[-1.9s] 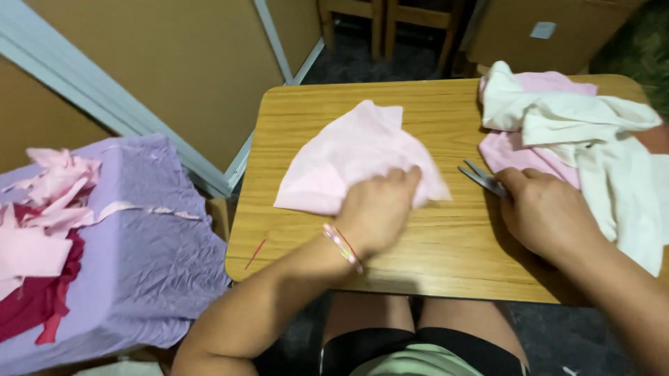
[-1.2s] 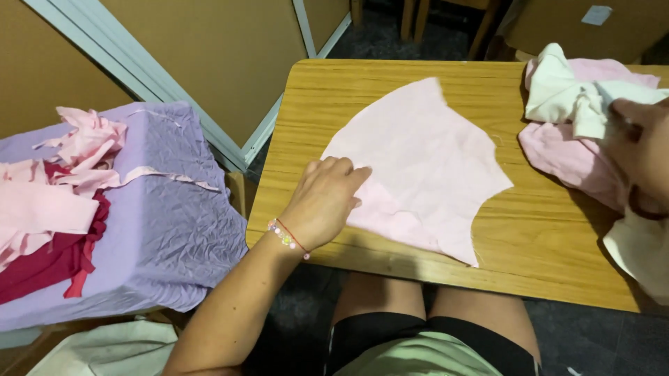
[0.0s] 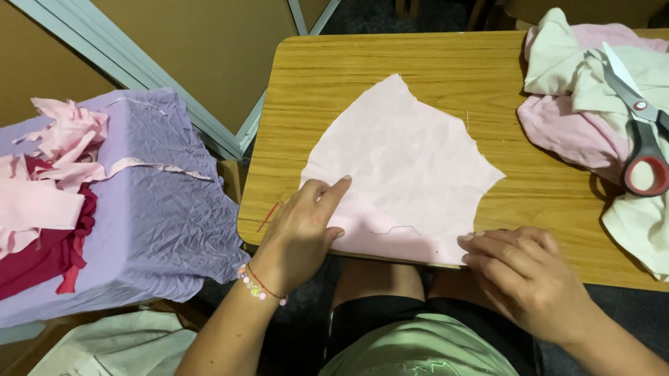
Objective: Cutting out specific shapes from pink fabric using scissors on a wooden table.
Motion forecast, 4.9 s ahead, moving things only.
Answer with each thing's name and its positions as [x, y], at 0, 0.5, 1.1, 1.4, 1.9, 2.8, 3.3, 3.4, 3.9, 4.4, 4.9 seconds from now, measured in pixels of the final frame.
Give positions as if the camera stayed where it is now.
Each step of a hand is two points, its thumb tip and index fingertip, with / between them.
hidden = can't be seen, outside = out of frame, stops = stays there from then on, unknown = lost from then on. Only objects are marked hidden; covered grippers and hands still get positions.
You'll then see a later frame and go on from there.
light pink fabric piece: [399, 175] [412, 186] [428, 177] [422, 170] [420, 172] [419, 168] [428, 147] [424, 127] [415, 125] [413, 141] [417, 142]
left hand: [334, 236]/[346, 184] [328, 218]/[337, 214] [415, 109]/[411, 105] [399, 101]/[397, 102] [377, 105]/[387, 106] [403, 106]/[390, 99] [425, 81]/[441, 43] [405, 66]/[419, 35] [382, 180]/[384, 183] [392, 196]/[387, 129] [394, 242]/[397, 159]
right hand: [474, 270]/[466, 256] [491, 270]/[486, 263] [498, 232]/[513, 194] [501, 224]/[515, 188] [491, 215]/[502, 182] [500, 189]/[510, 156] [449, 163]/[451, 132] [463, 147]/[467, 131] [499, 129]/[470, 130] [447, 171]/[440, 127] [455, 197]/[441, 150]

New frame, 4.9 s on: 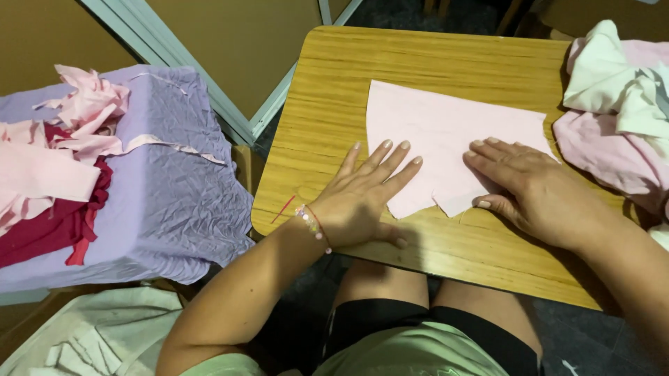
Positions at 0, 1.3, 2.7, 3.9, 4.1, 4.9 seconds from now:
light pink fabric piece: [444, 144] [443, 203] [454, 193] [451, 194] [451, 194] [478, 202]
left hand: [409, 244]/[422, 159] [396, 202]/[393, 205] [380, 164]/[373, 162] [374, 165]/[372, 160] [375, 165]/[371, 159] [495, 196]/[500, 185]
right hand: [478, 205]/[468, 155] [501, 243]/[498, 235] [522, 216]/[540, 178] [532, 217]/[548, 176] [534, 217]/[543, 186] [532, 217]/[539, 203]

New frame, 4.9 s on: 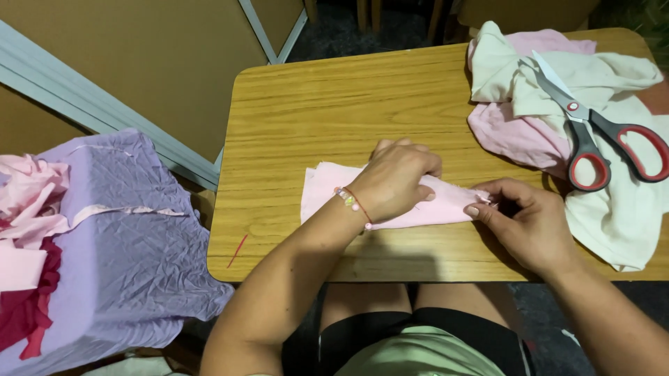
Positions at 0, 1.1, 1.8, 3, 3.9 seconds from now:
light pink fabric piece: [418, 205] [395, 196] [388, 197] [391, 191] [386, 191]
left hand: [431, 196]/[433, 185] [339, 184]/[348, 139] [311, 182]/[304, 153] [330, 170]/[332, 172] [338, 250]/[332, 240]
right hand: [467, 208]/[470, 194] [470, 201]/[483, 166] [474, 198]/[488, 160] [470, 192]/[469, 159] [509, 190]/[481, 185]

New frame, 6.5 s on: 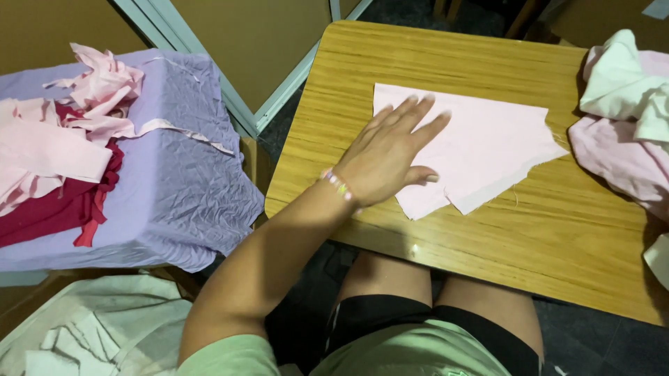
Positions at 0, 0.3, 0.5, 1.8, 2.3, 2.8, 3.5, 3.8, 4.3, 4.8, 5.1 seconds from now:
light pink fabric piece: [468, 146] [459, 145] [459, 145] [458, 141] [456, 142] [455, 142] [454, 143] stops
black and red scissors: hidden [563, 284] [516, 290] [481, 262] [458, 247] [452, 241] [448, 241] [447, 234] [446, 234] [442, 227] [441, 225]
left hand: [436, 181]/[443, 124] [419, 218]/[412, 204] [426, 224]/[416, 211] [402, 206]/[404, 216] [401, 206]/[409, 217] [408, 210]/[411, 219] [410, 212]/[413, 218] [413, 213]/[414, 217] [414, 212]/[423, 203] stops

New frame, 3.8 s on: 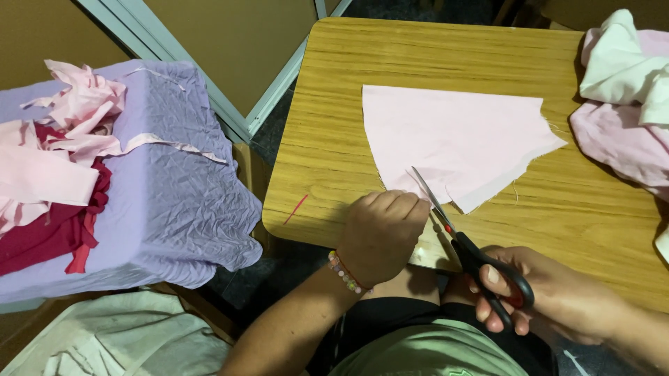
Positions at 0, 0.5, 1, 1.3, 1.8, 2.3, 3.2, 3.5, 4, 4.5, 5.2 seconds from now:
light pink fabric piece: [453, 139] [452, 140] [451, 141] [450, 141] [448, 141] [448, 140] [445, 140] [443, 140] [446, 138] [443, 136] [440, 133]
black and red scissors: [452, 232] [451, 231] [446, 225] [445, 222] [440, 214] [438, 208] [428, 193] [426, 191] [423, 183] [418, 175] [413, 167]
left hand: [416, 213]/[417, 217] [417, 212]/[425, 202] [418, 211]/[425, 201] [418, 210]/[424, 202] [420, 210]/[424, 203] [423, 214]/[426, 202] [417, 215]/[428, 205] [419, 214]/[427, 206] [419, 218]/[426, 208] [420, 215]/[420, 222] [417, 215]/[419, 226]
right hand: [479, 271]/[483, 294] [474, 271]/[491, 292] [469, 262]/[483, 288] [468, 260]/[482, 283] [460, 254]/[479, 277] [454, 239]/[470, 265] [453, 222]/[458, 243] [446, 221]/[465, 243] [441, 210]/[456, 235] [434, 201]/[444, 224] [430, 190]/[436, 215]

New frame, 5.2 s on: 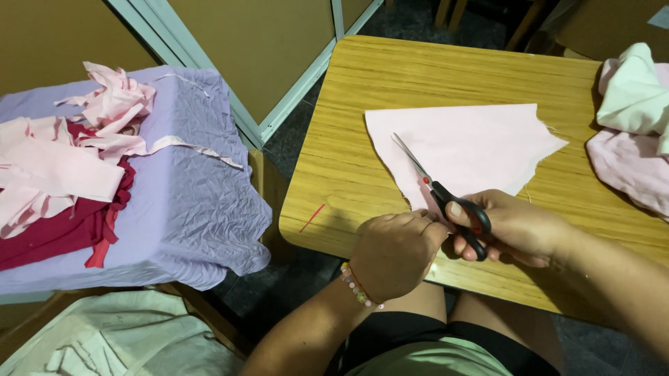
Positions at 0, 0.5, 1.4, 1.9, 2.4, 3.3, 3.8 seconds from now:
light pink fabric piece: [459, 151] [458, 148] [453, 141] [452, 138] [452, 134] [457, 129] [459, 127]
black and red scissors: [429, 183] [424, 173] [414, 159] [409, 155] [406, 150] [416, 137] [418, 136]
left hand: [432, 231]/[433, 242] [430, 233]/[432, 240] [438, 232]/[434, 235] [438, 234]/[433, 235] [431, 236]/[436, 237] [390, 104]/[371, 107] [391, 102]/[385, 103]
right hand: [446, 207]/[449, 231] [442, 197]/[452, 222] [425, 178]/[439, 208] [421, 175]/[435, 202] [422, 169]/[433, 200] [429, 164]/[437, 185] [430, 167]/[438, 188]

